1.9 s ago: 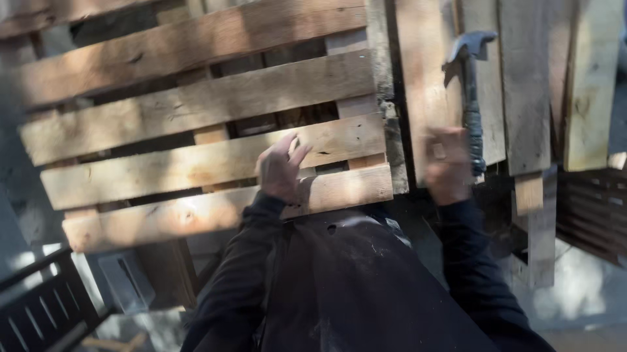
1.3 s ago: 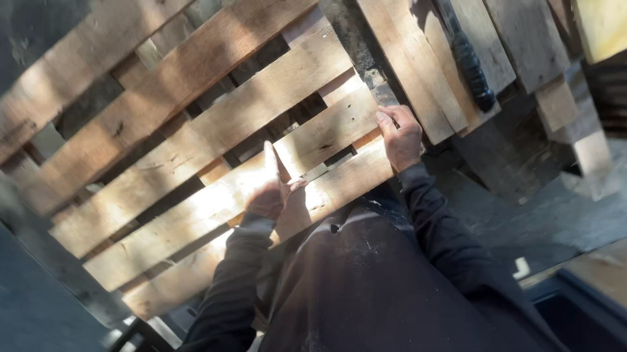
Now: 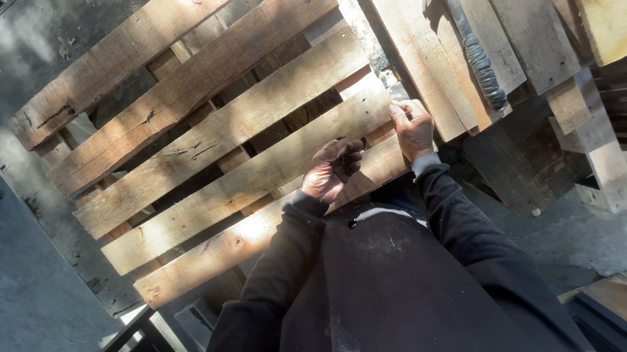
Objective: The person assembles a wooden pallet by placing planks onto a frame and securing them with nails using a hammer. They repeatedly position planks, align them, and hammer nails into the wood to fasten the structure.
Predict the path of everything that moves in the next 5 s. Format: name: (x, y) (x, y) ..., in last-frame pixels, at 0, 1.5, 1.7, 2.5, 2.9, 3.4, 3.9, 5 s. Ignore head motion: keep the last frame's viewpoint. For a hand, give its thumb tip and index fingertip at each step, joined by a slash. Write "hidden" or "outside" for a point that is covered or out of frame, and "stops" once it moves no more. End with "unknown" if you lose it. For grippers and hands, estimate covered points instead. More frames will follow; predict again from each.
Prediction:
claw hammer with dark grip: (468, 41) (472, 14) (469, 77) (408, 119) (444, 77) outside (567, 51) (410, 145)
left hand: (340, 144)/(347, 145) (367, 97)/(365, 89) (369, 91)/(366, 90) (378, 92)/(377, 79) (340, 85)/(339, 75) (333, 85)/(329, 75) (324, 82)/(323, 71) (338, 90)/(343, 97)
right hand: (392, 108)/(392, 105) (465, 78)/(481, 68) (456, 147)/(453, 141) (430, 169)/(434, 173) (463, 138)/(462, 146) (584, 135)/(528, 129) (504, 139)/(488, 126) (417, 180)/(425, 186)

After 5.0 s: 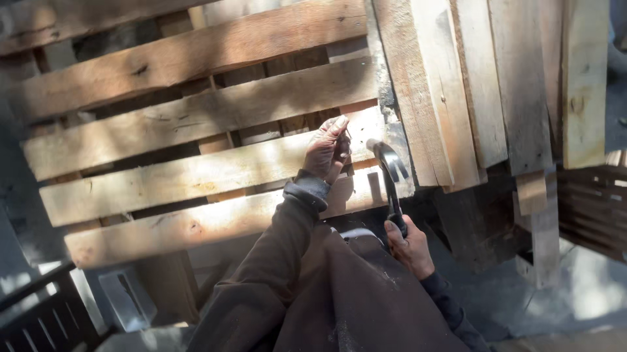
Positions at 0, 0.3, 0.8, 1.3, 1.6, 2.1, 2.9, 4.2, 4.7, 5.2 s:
claw hammer with dark grip: (391, 193) (393, 208) (404, 224) (483, 335) (521, 259) outside (398, 145) (405, 126) (444, 118) (435, 128)
left hand: (342, 118)/(345, 126) (357, 138)/(357, 130) (383, 154)/(384, 149) (355, 126)/(345, 129) (360, 116)/(343, 113) (346, 112)/(344, 114) (356, 83)/(359, 79) (291, 57)/(292, 50) (300, 57)/(301, 46) (337, 62)/(334, 60)
right hand: (387, 223)/(391, 230) (381, 239)/(376, 248) (380, 249)/(374, 251) (408, 276)/(416, 258) (447, 264)/(437, 253) (494, 284)/(469, 273) (396, 178)/(398, 189) (409, 158)/(409, 167) (437, 163)/(428, 173) (425, 167)/(420, 173)

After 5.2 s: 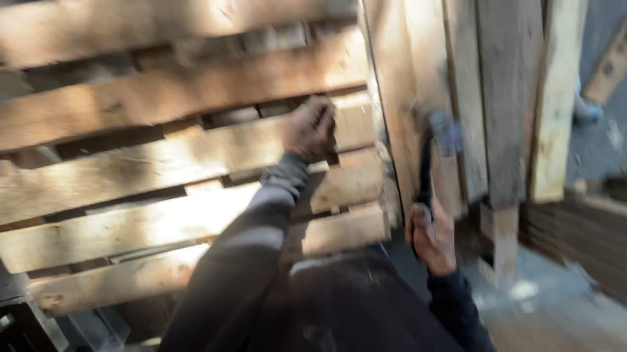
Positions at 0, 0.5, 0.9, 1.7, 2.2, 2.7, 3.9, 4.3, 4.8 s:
claw hammer with dark grip: (425, 176) (409, 157) (411, 107) (396, 85) (400, 87) (402, 85) (412, 46) (586, 60) outside
left hand: (336, 109)/(332, 106) (347, 54)/(348, 49) (353, 45)/(355, 36) (298, 27)/(293, 11) (318, 18)/(313, 9) (301, 51)/(297, 53) (349, 3)/outside outside outside
right hand: (417, 216)/(409, 215) (403, 199)/(397, 200) (408, 153)/(402, 160) (409, 119)/(404, 125) (408, 118)/(405, 129) (411, 118)/(402, 123) (400, 95)/(399, 101) (483, 87)/(467, 68) (567, 38)/(526, 35)

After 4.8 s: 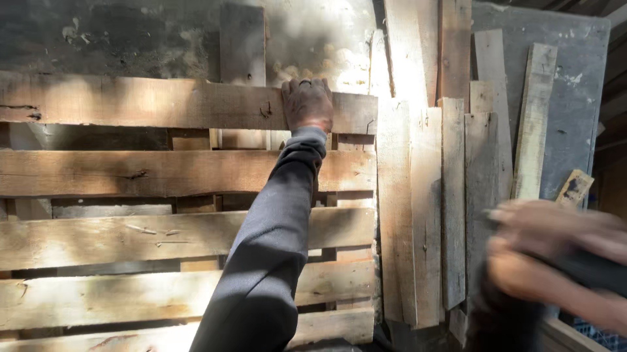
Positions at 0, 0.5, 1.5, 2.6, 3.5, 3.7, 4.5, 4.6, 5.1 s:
claw hammer with dark grip: (593, 269) (494, 216) (393, 162) outside stops
left hand: (326, 84)/(319, 96) (329, 87)/(320, 89) (324, 72)/(324, 65) (261, 309)/(279, 302) outside outside outside outside outside
right hand: (540, 243)/(509, 225) (570, 258)/(538, 226) (392, 196)/(389, 209) outside/(255, 338) outside outside outside outside outside

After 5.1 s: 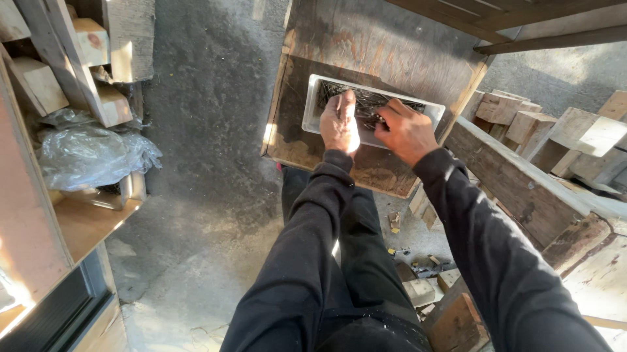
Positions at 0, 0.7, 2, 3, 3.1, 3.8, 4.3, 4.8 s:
handful of dark nails: hidden (348, 109) (366, 111) (441, 340) outside outside outside outside
left hand: (352, 88)/(352, 94) (331, 82)/(339, 87) (344, 82)/(364, 97) (465, 268)/(472, 297) (458, 302)/(459, 340) outside outside outside
right hand: (377, 125)/(380, 114) (391, 120)/(391, 108) (374, 129)/(377, 118) outside outside outside outside outside

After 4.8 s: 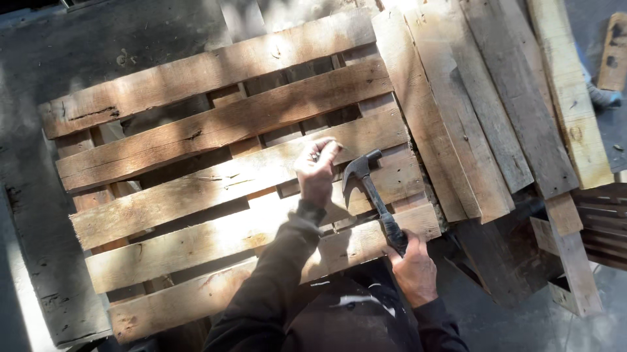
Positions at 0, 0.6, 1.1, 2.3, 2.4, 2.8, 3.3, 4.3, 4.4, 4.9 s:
claw hammer with dark grip: (378, 202) (422, 118) (394, 80) (546, 2) (389, 54) outside (407, 34) (434, 238) (452, 250) (446, 299)
handful of dark nails: (321, 152) (327, 49) (335, 37) (308, 46) (308, 46) (309, 54) (304, 48) (346, 194) (360, 208) (412, 221)
left hand: (333, 147)/(333, 142) (338, 41)/(336, 39) (345, 31)/(343, 31) (309, 43)/(306, 39) (310, 42)/(305, 34) (312, 53)/(300, 43) (304, 33)/(303, 40) (359, 191)/(359, 196) (376, 208)/(376, 207) (424, 221)/(421, 216)
right hand: (385, 249)/(403, 232) (416, 153)/(415, 156) (403, 109)/(405, 119) (456, 38)/(445, 41) (410, 71)/(410, 83) (476, 19)/(457, 28) (409, 63)/(408, 70) (424, 273)/(422, 276) (433, 290)/(427, 291) (423, 329)/(414, 330)

